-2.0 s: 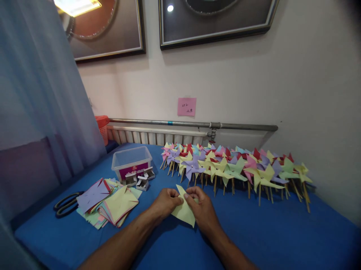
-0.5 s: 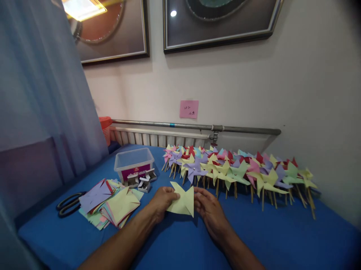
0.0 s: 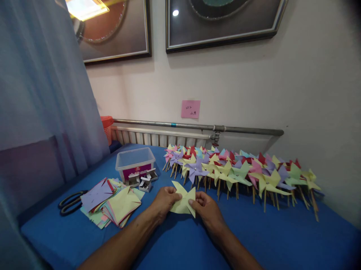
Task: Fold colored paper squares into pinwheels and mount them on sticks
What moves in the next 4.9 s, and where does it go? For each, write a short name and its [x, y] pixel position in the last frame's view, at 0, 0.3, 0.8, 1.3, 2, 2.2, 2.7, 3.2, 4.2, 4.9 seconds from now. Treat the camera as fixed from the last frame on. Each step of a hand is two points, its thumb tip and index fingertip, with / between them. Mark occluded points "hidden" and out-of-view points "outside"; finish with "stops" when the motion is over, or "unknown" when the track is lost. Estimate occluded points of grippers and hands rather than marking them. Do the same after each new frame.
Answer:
pale yellow paper pinwheel: [184, 200] [183, 199] [182, 199] [183, 199] [184, 199] [184, 200] [186, 201] [183, 199] [181, 190] [185, 193]
right hand: [186, 198]/[190, 199] [190, 196]/[187, 198] [189, 202]/[187, 183] [188, 201]/[187, 207] [188, 199]/[189, 204] [187, 198]/[190, 202] [189, 198]/[191, 195] [187, 200]/[187, 185] [184, 202]/[182, 203] [190, 193]/[188, 200]

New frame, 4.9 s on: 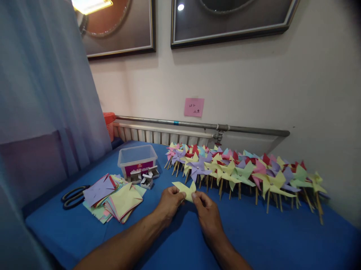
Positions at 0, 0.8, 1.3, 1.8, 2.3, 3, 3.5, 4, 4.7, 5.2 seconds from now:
pale yellow paper pinwheel: [187, 191] [187, 193] [188, 193] [189, 197] [190, 198] [191, 199] stops
left hand: [188, 193]/[183, 197] [189, 194]/[184, 197] [191, 196]/[185, 198] [191, 199]/[187, 199] [191, 198]/[187, 201] [191, 199]/[186, 201] [190, 197]/[185, 201] [185, 191]/[181, 195] [147, 183]/[148, 185] [148, 184]/[148, 189]
right hand: [193, 192]/[190, 198] [193, 191]/[192, 194] [188, 195]/[192, 201] [189, 197]/[191, 189] [188, 199]/[191, 193] [187, 200]/[190, 196] [188, 198]/[190, 198] [189, 197]/[190, 197] [193, 197]/[192, 196] [192, 198]/[193, 198]

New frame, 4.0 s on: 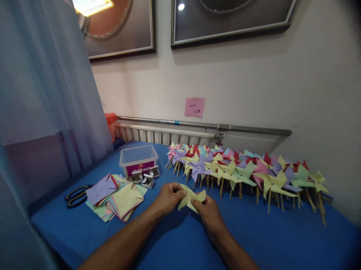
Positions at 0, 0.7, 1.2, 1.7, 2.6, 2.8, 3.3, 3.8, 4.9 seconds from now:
pale yellow paper pinwheel: [191, 198] [194, 197] [193, 197] [194, 198] [196, 198] [197, 196] [196, 196] [196, 197] [196, 191]
small metal pin: hidden hidden hidden hidden hidden hidden hidden [169, 198] [191, 191]
left hand: [185, 190]/[181, 195] [148, 182]/[149, 185] [149, 184]/[149, 188] [149, 181]/[149, 185] [165, 198]/[169, 201] [165, 199]/[169, 201] [172, 197]/[174, 201] [165, 198]/[172, 199] [189, 188]/[190, 193]
right hand: [190, 197]/[191, 197] [193, 196]/[193, 195] [193, 198]/[193, 197] [194, 198]/[194, 198] [195, 196]/[196, 196] [195, 196]/[197, 196] [195, 195]/[197, 196] [194, 195]/[197, 196] [192, 189]/[194, 189]

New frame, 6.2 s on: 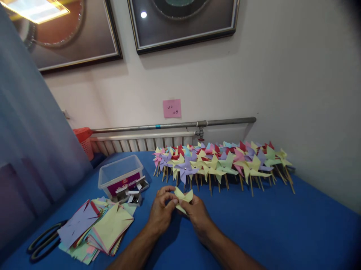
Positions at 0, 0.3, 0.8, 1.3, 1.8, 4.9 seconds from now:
pale yellow paper pinwheel: [183, 200] [183, 200] [182, 201] [181, 200] [180, 201] [176, 208]
right hand: [176, 198]/[177, 196] [177, 200]/[178, 196] [176, 201]/[174, 195] [175, 202]/[176, 199] [176, 200]/[177, 199] [176, 207]/[179, 206]

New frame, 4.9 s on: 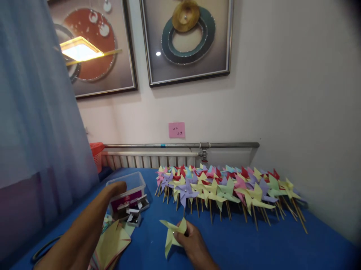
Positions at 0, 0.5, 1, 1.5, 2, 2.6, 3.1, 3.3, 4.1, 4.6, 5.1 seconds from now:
pale yellow paper pinwheel: [173, 232] [181, 221] [189, 213] stops
thin wooden stick: hidden [157, 198] [166, 208] [176, 221] stops
right hand: [173, 232]/[176, 231] [180, 220]/[181, 218] [186, 214]/[190, 211] [187, 213]/[190, 213] [188, 213]/[191, 214] [187, 214]/[190, 213] [187, 215]/[191, 214] [188, 215]/[194, 213] [187, 214]/[190, 214] stops

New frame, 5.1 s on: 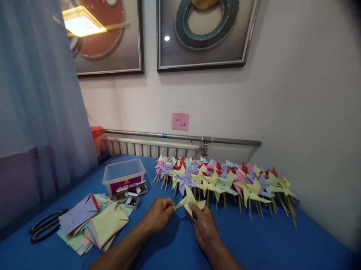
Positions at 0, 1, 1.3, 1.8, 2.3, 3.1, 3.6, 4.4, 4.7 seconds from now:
pale yellow paper pinwheel: [190, 200] [190, 200] [190, 200] [190, 201] [191, 200] [192, 200] [192, 200] [182, 189] [184, 193]
left hand: [176, 207]/[174, 212] [175, 208]/[174, 212] [174, 207]/[174, 211] [175, 208]/[174, 212] [176, 207]/[175, 213] [176, 208]/[176, 214] [178, 212]/[176, 217] [183, 208]/[177, 211] [185, 212]/[179, 217]
right hand: [187, 202]/[190, 201] [186, 202]/[191, 201] [186, 202]/[190, 201] [187, 201]/[190, 200] [188, 201]/[191, 199] [189, 200]/[192, 199] [189, 199]/[192, 199] [178, 207]/[180, 211] [180, 208]/[182, 211]

